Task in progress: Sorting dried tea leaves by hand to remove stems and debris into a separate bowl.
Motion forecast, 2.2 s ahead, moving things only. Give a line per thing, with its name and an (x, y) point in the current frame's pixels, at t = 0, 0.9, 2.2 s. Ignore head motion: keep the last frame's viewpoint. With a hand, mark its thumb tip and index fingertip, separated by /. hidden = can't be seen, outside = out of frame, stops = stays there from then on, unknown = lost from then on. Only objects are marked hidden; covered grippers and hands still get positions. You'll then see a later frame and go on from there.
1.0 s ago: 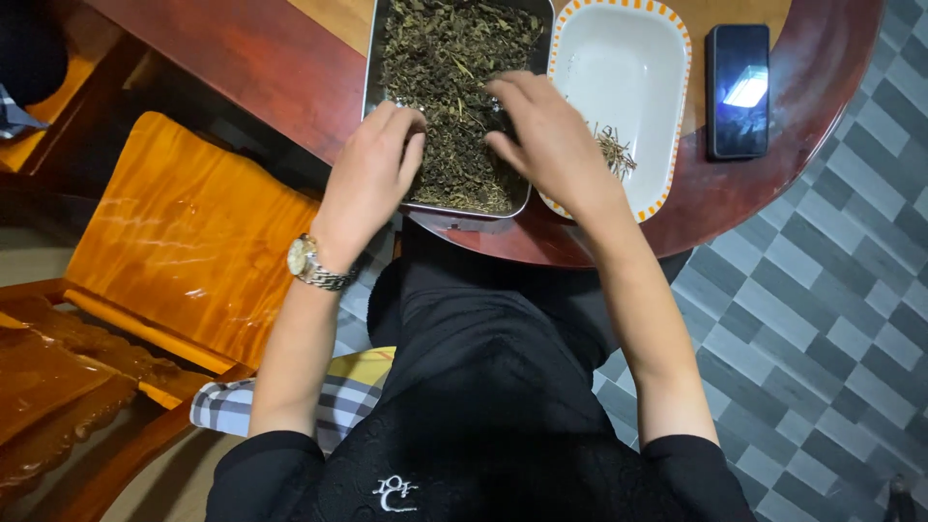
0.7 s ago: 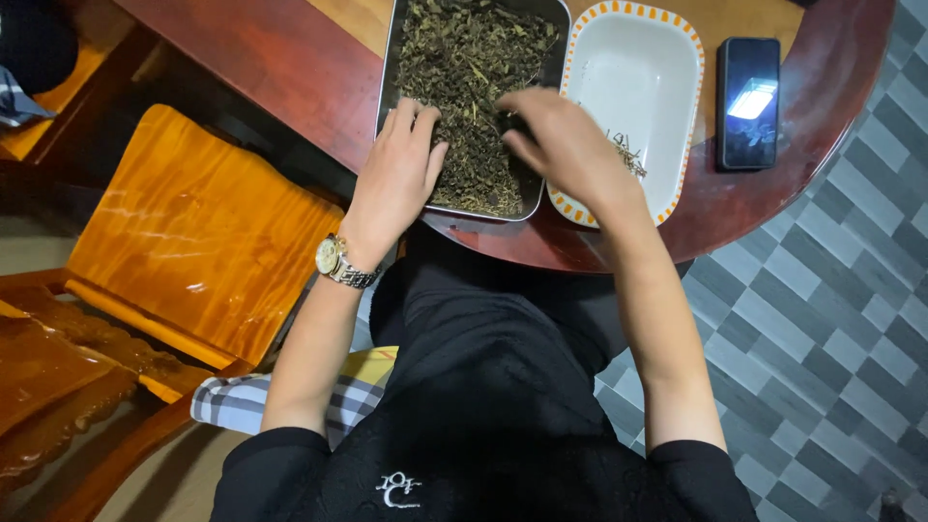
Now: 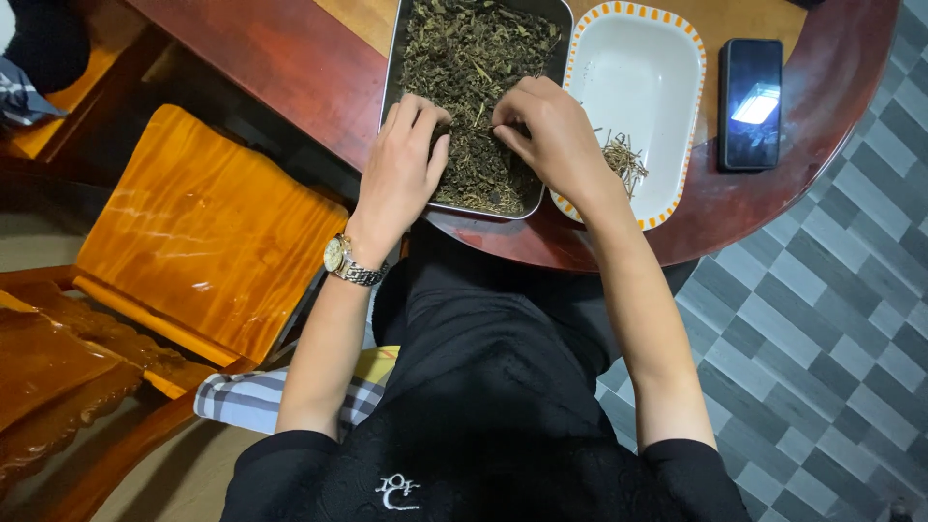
left hand: (447, 136)/(446, 125) (572, 142)/(573, 140) (476, 139)/(476, 129)
right hand: (498, 129)/(499, 126) (683, 140)/(683, 138) (620, 183)/(633, 174)

